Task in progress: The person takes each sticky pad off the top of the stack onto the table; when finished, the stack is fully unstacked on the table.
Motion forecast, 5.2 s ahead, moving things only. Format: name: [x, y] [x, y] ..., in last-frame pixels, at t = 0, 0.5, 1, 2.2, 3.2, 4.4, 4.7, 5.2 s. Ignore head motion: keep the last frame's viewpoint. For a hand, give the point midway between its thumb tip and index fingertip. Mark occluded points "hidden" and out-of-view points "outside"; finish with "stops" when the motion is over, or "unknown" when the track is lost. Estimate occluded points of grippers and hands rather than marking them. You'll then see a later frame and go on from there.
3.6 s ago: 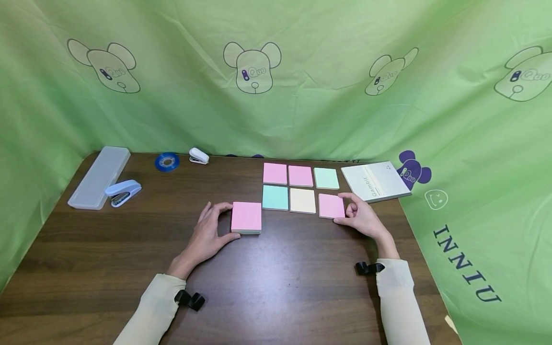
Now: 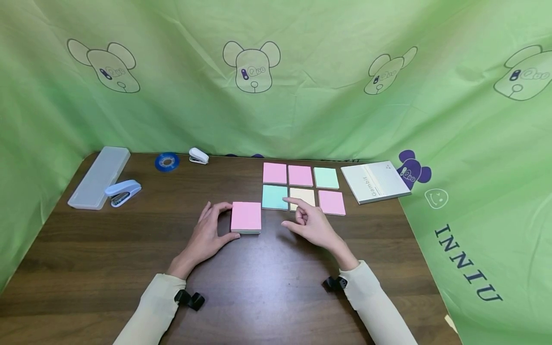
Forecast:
pink sticky pad: [246, 216] [246, 216] [246, 216] [251, 216] [255, 218] [274, 222] [277, 224] [277, 228]
right hand: [287, 213] [270, 217] [260, 218] [262, 219] [264, 222] [282, 226] [285, 227] [285, 230]

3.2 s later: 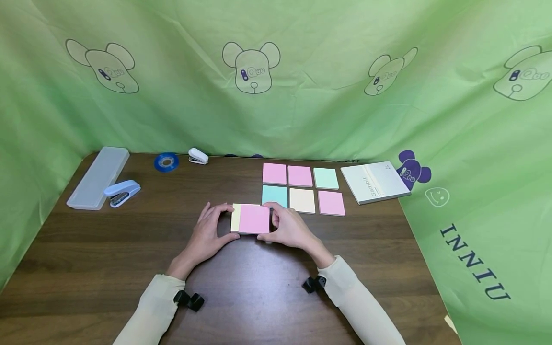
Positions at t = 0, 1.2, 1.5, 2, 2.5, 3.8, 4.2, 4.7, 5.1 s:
pink sticky pad: [254, 218] [273, 223] [276, 225] [276, 228] [276, 228] [270, 229] stops
right hand: [263, 222] [282, 226] [285, 227] [285, 230] [284, 231] [274, 224] [264, 221] [258, 219] [256, 219]

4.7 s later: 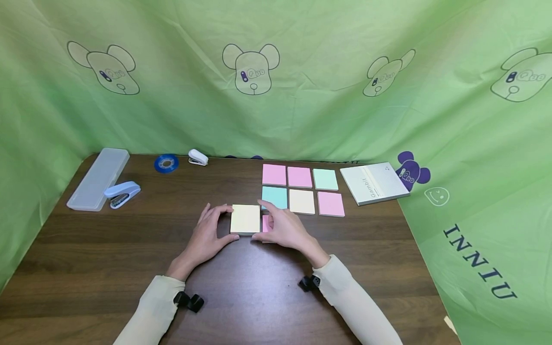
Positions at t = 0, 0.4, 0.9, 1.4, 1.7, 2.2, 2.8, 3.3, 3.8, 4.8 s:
pale yellow sticky pad: [245, 218] [245, 218] [245, 219] [248, 218] [251, 216] [259, 216] [274, 218] [286, 222] [295, 225] [307, 230]
right hand: [257, 220] [256, 220] [256, 221] [259, 221] [262, 219] [269, 220] [284, 223] [296, 228] [304, 231] [318, 235]

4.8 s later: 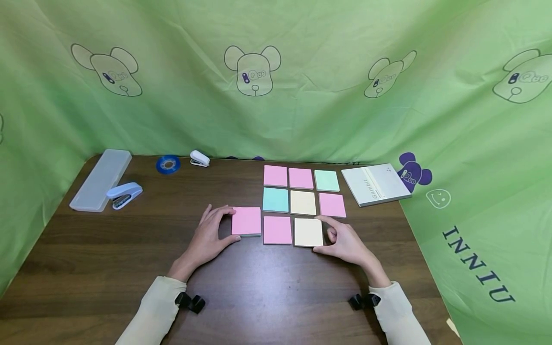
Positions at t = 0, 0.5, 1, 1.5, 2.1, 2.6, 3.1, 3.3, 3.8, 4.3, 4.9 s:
right hand: [318, 236] [318, 237] [317, 236] [307, 233] [285, 228] [272, 225] [262, 220] [258, 220] [256, 222] [258, 223] [264, 214]

